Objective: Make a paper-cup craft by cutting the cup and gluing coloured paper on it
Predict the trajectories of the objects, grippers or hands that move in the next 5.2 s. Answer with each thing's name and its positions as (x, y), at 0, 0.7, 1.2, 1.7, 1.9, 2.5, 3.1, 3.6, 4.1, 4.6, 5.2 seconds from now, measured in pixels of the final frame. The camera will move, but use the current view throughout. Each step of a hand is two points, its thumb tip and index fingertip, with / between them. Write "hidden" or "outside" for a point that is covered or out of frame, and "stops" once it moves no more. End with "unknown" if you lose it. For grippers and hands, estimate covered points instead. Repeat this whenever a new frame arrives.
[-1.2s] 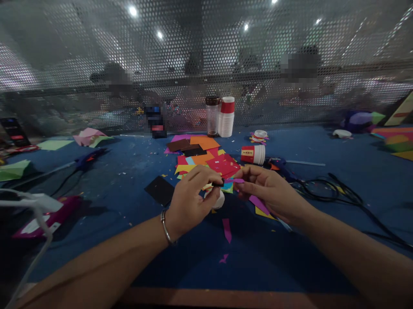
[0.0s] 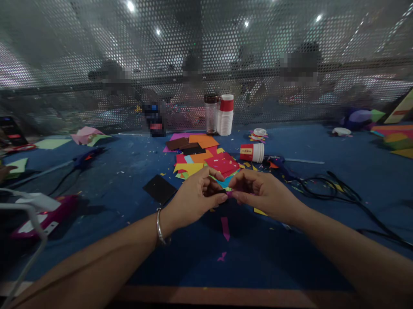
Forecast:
small black paper piece: (218, 191) (217, 192) (218, 185) (215, 177) stops
purple paper strip: (230, 195) (229, 193) (227, 180) (214, 166) (213, 165) (213, 163) (210, 164) (207, 164) stops
blue hot glue gun: (276, 162) (276, 162) (276, 162) (275, 162) (275, 162) (286, 154) (297, 133) (259, 151) (252, 156) stops
left hand: (228, 198)/(222, 182) (228, 200)/(225, 184) (224, 192)/(221, 181) (219, 179)/(208, 175) (219, 178)/(206, 176) (220, 177)/(207, 179) (217, 177)/(207, 177) (214, 174)/(206, 176) (215, 176)/(207, 178) stops
right hand: (231, 196)/(230, 192) (232, 194)/(232, 191) (242, 180)/(240, 177) (278, 168)/(286, 169) (278, 168)/(284, 170) (284, 154)/(293, 161) (288, 145)/(308, 141) (261, 172)/(274, 156) (259, 176)/(268, 161) (259, 175)/(267, 162) (259, 171)/(267, 161)

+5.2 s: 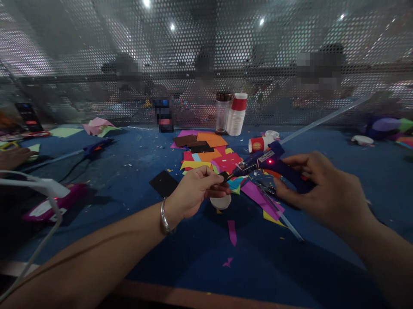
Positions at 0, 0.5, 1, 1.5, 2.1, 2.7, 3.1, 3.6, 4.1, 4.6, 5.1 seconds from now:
small black paper piece: (223, 176) (224, 171) (223, 170) (222, 167) (222, 167) (229, 174) (231, 176) (233, 179) (235, 182) (239, 185) (236, 186)
purple paper strip: (215, 166) (215, 163) (215, 163) (215, 163) (215, 163) (222, 169) (223, 170) (225, 172) (228, 172) stops
pointed purple paper strip: (232, 233) (232, 233) (232, 233) (232, 233) (232, 229) (238, 204) (238, 195) (244, 193) (248, 194) (252, 194) (249, 195)
blue hot glue gun: (272, 159) (307, 137) (309, 148) (290, 160) stops
left hand: (225, 178)/(217, 180) (221, 173)/(217, 176) (222, 171)/(215, 175) (221, 169)/(215, 172) (223, 171)/(215, 173) (231, 177)/(222, 181) (229, 179)/(225, 183) (233, 181)/(225, 185) (237, 186)/(227, 187) (244, 196)/(226, 186) (243, 193)/(228, 183)
right hand: (274, 176)/(283, 166) (302, 153)/(317, 148) (305, 154)/(316, 156) (276, 166)/(284, 165) (233, 236)/(233, 227) (242, 206)/(241, 208) (240, 200)/(241, 195) (244, 191)/(243, 187) (243, 191)/(242, 186) (244, 194)/(244, 184) (241, 194)/(242, 191)

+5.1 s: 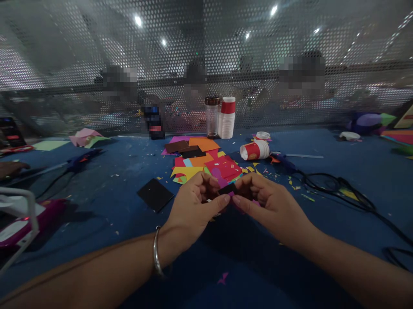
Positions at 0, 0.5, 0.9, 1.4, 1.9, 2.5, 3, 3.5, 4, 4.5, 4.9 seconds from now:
small black paper piece: (227, 190) (228, 192) (230, 195) (228, 190) (225, 194) (224, 195) (223, 189) (234, 175) (245, 162) (242, 167) (232, 179)
purple paper strip: (219, 179) (212, 189) (211, 198) (213, 187) (208, 192) (206, 192) (206, 187) (221, 172) (235, 159) (233, 164) (222, 178)
pointed purple paper strip: (240, 198) (238, 194) (242, 198) (241, 193) (237, 197) (238, 197) (237, 192) (245, 179) (255, 167) (252, 172) (243, 183)
white cut-off cup base: (214, 210) (214, 210) (214, 210) (214, 210) (214, 210) (214, 210) (214, 210) (214, 210) (214, 210) (214, 210) (211, 197)
left hand: (234, 196)/(218, 187) (234, 196)/(223, 192) (226, 199)/(227, 196) (229, 187)/(221, 175) (229, 193)/(223, 184) (228, 194)/(226, 185) (223, 185)/(222, 177) (201, 167)/(203, 165) (202, 167)/(202, 166) (215, 225)/(216, 169) (220, 208)/(211, 156)
right hand: (232, 197)/(233, 195) (236, 195)/(235, 193) (239, 192)/(241, 191) (239, 190)/(244, 190) (234, 194)/(237, 195) (238, 189)/(240, 192) (237, 189)/(241, 192) (246, 175)/(250, 178) (257, 166)/(260, 167) (252, 170)/(257, 171) (242, 181)/(248, 182)

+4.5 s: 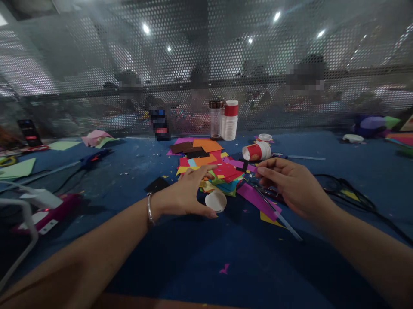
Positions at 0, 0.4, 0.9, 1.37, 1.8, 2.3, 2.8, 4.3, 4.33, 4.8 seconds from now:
small black paper piece: (243, 166) (235, 176) (224, 184) (224, 186) (223, 189) (222, 191) (222, 189) (222, 183) (222, 183) (227, 183)
purple paper strip: (235, 163) (225, 175) (216, 182) (217, 184) (216, 188) (214, 191) (212, 186) (210, 178) (210, 178) (215, 177)
pointed purple paper strip: (252, 169) (245, 179) (235, 187) (235, 190) (233, 191) (235, 193) (233, 191) stops
white cut-off cup base: (216, 201) (215, 191) (218, 188) (218, 189) (219, 191) (220, 192) (218, 192) (220, 180) (220, 180) (226, 185)
left hand: (218, 219)/(219, 168) (222, 204)/(215, 156) (230, 201)/(215, 151) (232, 200)/(221, 156) (233, 202)/(225, 172) (233, 204)/(225, 177) (232, 204)/(219, 170) (223, 188)/(201, 149) (224, 188)/(201, 149) (230, 190)/(202, 150)
right hand: (253, 168)/(258, 170) (243, 177)/(250, 180) (236, 187)/(241, 187) (235, 192)/(238, 190) (236, 193)/(239, 192) (235, 191)/(237, 192) (244, 194)/(236, 193) (244, 192)/(235, 189) (243, 191)/(237, 188) (235, 191)/(238, 186)

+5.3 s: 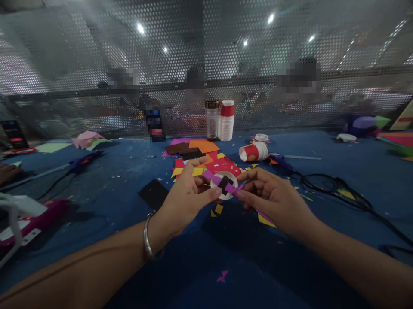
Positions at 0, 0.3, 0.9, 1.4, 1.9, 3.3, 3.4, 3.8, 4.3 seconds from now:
small black paper piece: (225, 185) (224, 185) (225, 185) (233, 192) (229, 226) stops
purple paper strip: (212, 177) (212, 177) (212, 179) (221, 183) (214, 219) (214, 227) stops
pointed purple paper strip: (233, 190) (232, 190) (235, 192) (242, 201) (243, 231) stops
white cut-off cup base: (224, 185) (225, 188) (223, 185) (233, 190) (227, 225) (226, 229) stops
stack of coloured paper with red top: (223, 167) (223, 167) (223, 167) (223, 167) (221, 174) (223, 172) (223, 172) (224, 172) (228, 176)
left hand: (227, 188)/(207, 158) (229, 192)/(211, 163) (225, 188)/(213, 164) (234, 195)/(218, 174) (208, 171)/(204, 162) (198, 177)/(203, 168) (200, 178)/(204, 169) (202, 170)/(200, 174) (197, 175)/(203, 169)
right hand: (233, 192)/(238, 184) (233, 195)/(238, 184) (240, 187)/(242, 181) (232, 203)/(234, 181) (231, 241)/(218, 209) (250, 181)/(248, 187) stops

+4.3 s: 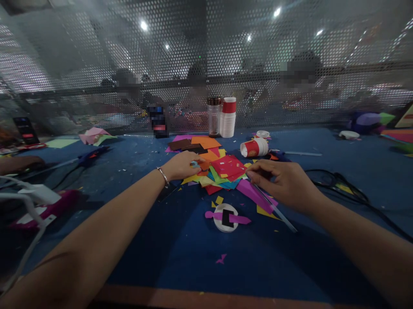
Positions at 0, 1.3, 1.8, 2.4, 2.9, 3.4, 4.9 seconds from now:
small black paper piece: (227, 217) (227, 217) (227, 217) (227, 217) (227, 217) (230, 215) (230, 178)
pointed purple paper strip: (240, 220) (240, 220) (240, 220) (240, 220) (240, 220) (242, 217) (241, 182)
white cut-off cup base: (226, 217) (226, 217) (226, 217) (226, 217) (226, 217) (227, 214) (225, 180)
orange paper sheet: (207, 158) (207, 158) (206, 137) (238, 164) (253, 150) (248, 158) (233, 166)
left hand: (199, 170)/(205, 164) (202, 161)/(203, 162) (189, 136)/(189, 137) (225, 156)/(220, 161) (230, 227)/(227, 195) (227, 232)/(228, 208) (232, 194)/(225, 155)
right hand: (249, 173)/(247, 179) (250, 173)/(247, 177) (251, 165)/(249, 168) (247, 169)/(255, 179) (263, 158)/(267, 166) (260, 163)/(266, 171) (247, 180)/(243, 182)

